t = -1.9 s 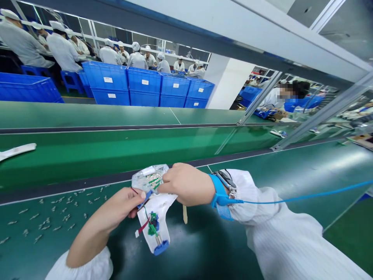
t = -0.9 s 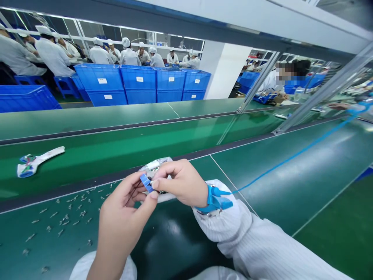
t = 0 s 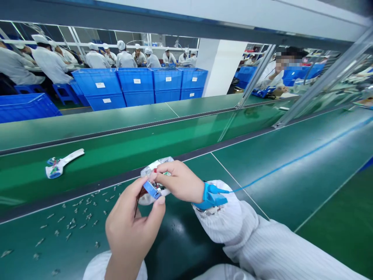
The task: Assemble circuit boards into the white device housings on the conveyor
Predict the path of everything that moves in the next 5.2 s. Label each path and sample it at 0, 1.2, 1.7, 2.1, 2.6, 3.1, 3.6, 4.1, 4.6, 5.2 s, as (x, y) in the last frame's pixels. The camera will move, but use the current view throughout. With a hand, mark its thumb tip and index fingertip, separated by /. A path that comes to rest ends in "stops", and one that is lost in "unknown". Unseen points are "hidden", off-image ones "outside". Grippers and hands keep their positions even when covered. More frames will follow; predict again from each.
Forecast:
white and blue housing with circuit boards: (154, 189) (154, 198) (158, 203) (160, 202) (154, 197) (164, 196) (173, 172) (183, 126) (189, 128) (189, 128)
white and blue housing with circuit boards: (59, 165) (59, 165) (59, 165) (59, 165) (59, 165) (59, 165) (59, 165) (59, 165) (134, 142) (145, 143)
left hand: (155, 192)/(147, 178) (147, 191)/(143, 172) (150, 197)/(152, 178) (157, 198)/(157, 180) unknown
right hand: (149, 175)/(154, 188) (153, 189)/(164, 203) (161, 192)/(174, 207) (167, 192)/(182, 198) (162, 192)/(176, 197) (165, 193)/(174, 201) (177, 163)/(180, 170) (177, 135)/(179, 133) (140, 155)/(140, 151) (157, 154)/(158, 150)

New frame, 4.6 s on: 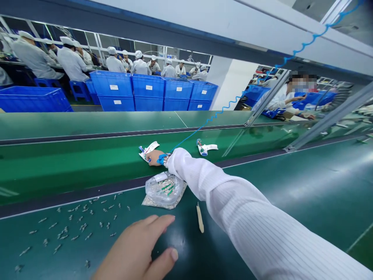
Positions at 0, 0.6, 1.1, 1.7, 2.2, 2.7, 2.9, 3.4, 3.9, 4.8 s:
white and blue housing with circuit boards: (147, 153) (160, 158) (176, 170) hidden hidden hidden hidden (177, 242) (175, 221) (172, 203)
left hand: (171, 247)/(173, 218) (167, 239)/(172, 214) (147, 190)/(152, 184) (149, 201)/(143, 187) (161, 209)/(155, 196) (164, 212)/(158, 198) (151, 207)/(145, 194) (155, 213)/(146, 201) (159, 208)/(153, 193) (163, 203)/(161, 191)
right hand: (145, 162)/(145, 158) (163, 163)/(163, 159) (185, 169)/(187, 173) (189, 200)/(195, 203) (162, 206)/(168, 214) (175, 197)/(179, 207) (178, 181)/(172, 182) (158, 205)/(162, 215) (168, 185)/(168, 196) (179, 190)/(169, 194)

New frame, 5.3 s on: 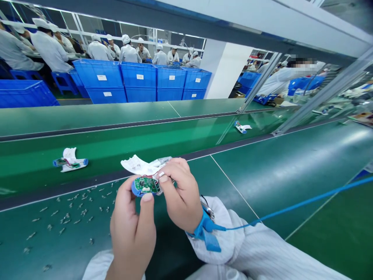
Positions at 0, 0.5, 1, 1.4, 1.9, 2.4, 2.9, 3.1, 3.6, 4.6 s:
white and blue housing with circuit boards: (148, 179) (158, 203) (160, 210) (159, 207) (155, 214) (151, 208) (186, 129) (190, 129) stops
white and blue housing with circuit boards: (71, 162) (71, 162) (71, 162) (71, 162) (71, 162) (71, 162) (71, 162) (71, 162) (130, 146) (155, 174)
right hand: (162, 174)/(156, 186) (156, 191)/(168, 209) (164, 198)/(179, 215) (165, 197)/(182, 211) (163, 207)/(181, 216) (164, 206)/(178, 218) (191, 125)/(191, 129) (164, 139)/(165, 136) (141, 155)/(139, 150) (169, 185)/(158, 176)

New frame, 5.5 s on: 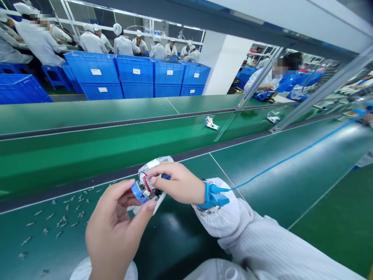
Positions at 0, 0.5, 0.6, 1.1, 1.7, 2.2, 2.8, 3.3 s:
white and blue housing with circuit boards: (148, 192) (144, 194) (144, 189) hidden hidden hidden (147, 221) (147, 224)
left hand: (148, 196)/(136, 182) (143, 191)/(127, 181) (145, 188)/(130, 178) (148, 189)/(138, 174) (147, 209)/(145, 180) (152, 209)/(150, 177) (159, 215)/(154, 198) (155, 220)/(152, 202)
right hand: (150, 178)/(146, 181) (152, 174)/(153, 186) (157, 170)/(151, 180) (151, 179)/(155, 194) (156, 198)/(166, 213) (161, 199)/(175, 212) (162, 209)/(183, 212) (163, 217)/(184, 221)

